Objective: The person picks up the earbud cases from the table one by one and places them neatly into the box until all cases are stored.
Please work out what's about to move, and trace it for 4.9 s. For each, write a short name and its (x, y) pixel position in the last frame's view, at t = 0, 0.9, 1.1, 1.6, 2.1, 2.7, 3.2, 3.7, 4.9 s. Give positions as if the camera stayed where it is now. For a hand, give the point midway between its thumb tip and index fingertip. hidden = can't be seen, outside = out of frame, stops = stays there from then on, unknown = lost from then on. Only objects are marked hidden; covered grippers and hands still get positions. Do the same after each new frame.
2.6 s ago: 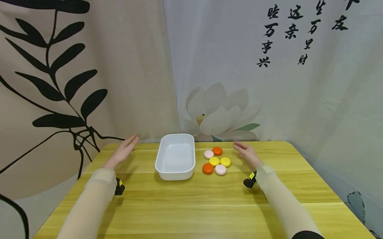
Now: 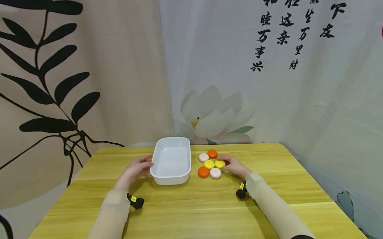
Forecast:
yellow round earbud case: (220, 164) (220, 165) (220, 165) (220, 162) (220, 160) (218, 152) (217, 147) (219, 140) (218, 134)
right hand: (214, 164) (215, 165) (215, 165) (215, 162) (215, 159) (213, 152) (212, 146) (213, 141) (213, 135)

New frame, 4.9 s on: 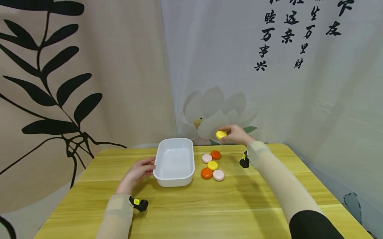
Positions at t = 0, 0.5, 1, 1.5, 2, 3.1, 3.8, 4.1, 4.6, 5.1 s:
yellow round earbud case: (221, 135) (214, 134) (208, 132) (204, 132) (201, 132) (193, 129) (185, 134) (183, 135) (180, 136) (176, 138)
right hand: (216, 135) (209, 134) (203, 133) (199, 132) (196, 133) (188, 129) (179, 134) (178, 135) (174, 137) (172, 138)

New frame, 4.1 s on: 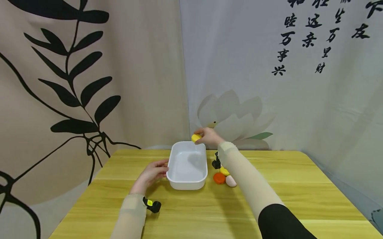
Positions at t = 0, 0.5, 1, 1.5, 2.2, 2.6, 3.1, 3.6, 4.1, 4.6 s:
yellow round earbud case: (196, 138) (193, 139) (189, 141) (187, 141) (184, 146) (184, 148) (183, 150) (183, 153) (183, 155) (181, 155)
right hand: (191, 138) (187, 140) (185, 141) (183, 141) (179, 146) (179, 148) (179, 150) stops

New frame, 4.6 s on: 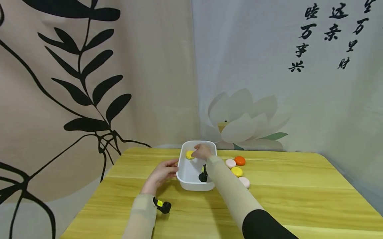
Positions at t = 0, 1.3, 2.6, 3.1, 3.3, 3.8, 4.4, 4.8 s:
orange round earbud case: (240, 161) (240, 161) (239, 159) (240, 160) (240, 159) (240, 157) (242, 155) (242, 152)
right hand: (190, 152) (234, 149) (233, 159) (233, 158) (233, 158) (233, 156) (235, 154) (236, 151)

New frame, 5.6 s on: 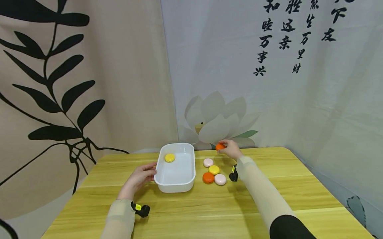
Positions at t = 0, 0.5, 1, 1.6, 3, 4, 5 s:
orange round earbud case: (220, 147) (221, 145) (221, 143) (220, 141) (215, 137) (209, 136) (202, 136)
right hand: (215, 147) (215, 145) (216, 143) (215, 141) (209, 137) (203, 136) (197, 136)

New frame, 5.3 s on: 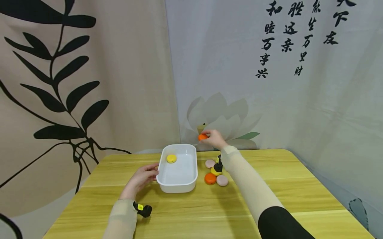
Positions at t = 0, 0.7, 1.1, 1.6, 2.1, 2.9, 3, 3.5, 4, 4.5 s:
orange round earbud case: (203, 137) (198, 137) (195, 138) (191, 140) (186, 142) (182, 146) (182, 146) (180, 148) (179, 150) (181, 158)
right hand: (197, 137) (192, 137) (190, 138) (186, 140) (180, 143) (177, 146) (176, 147) (175, 148) (175, 150) (175, 152)

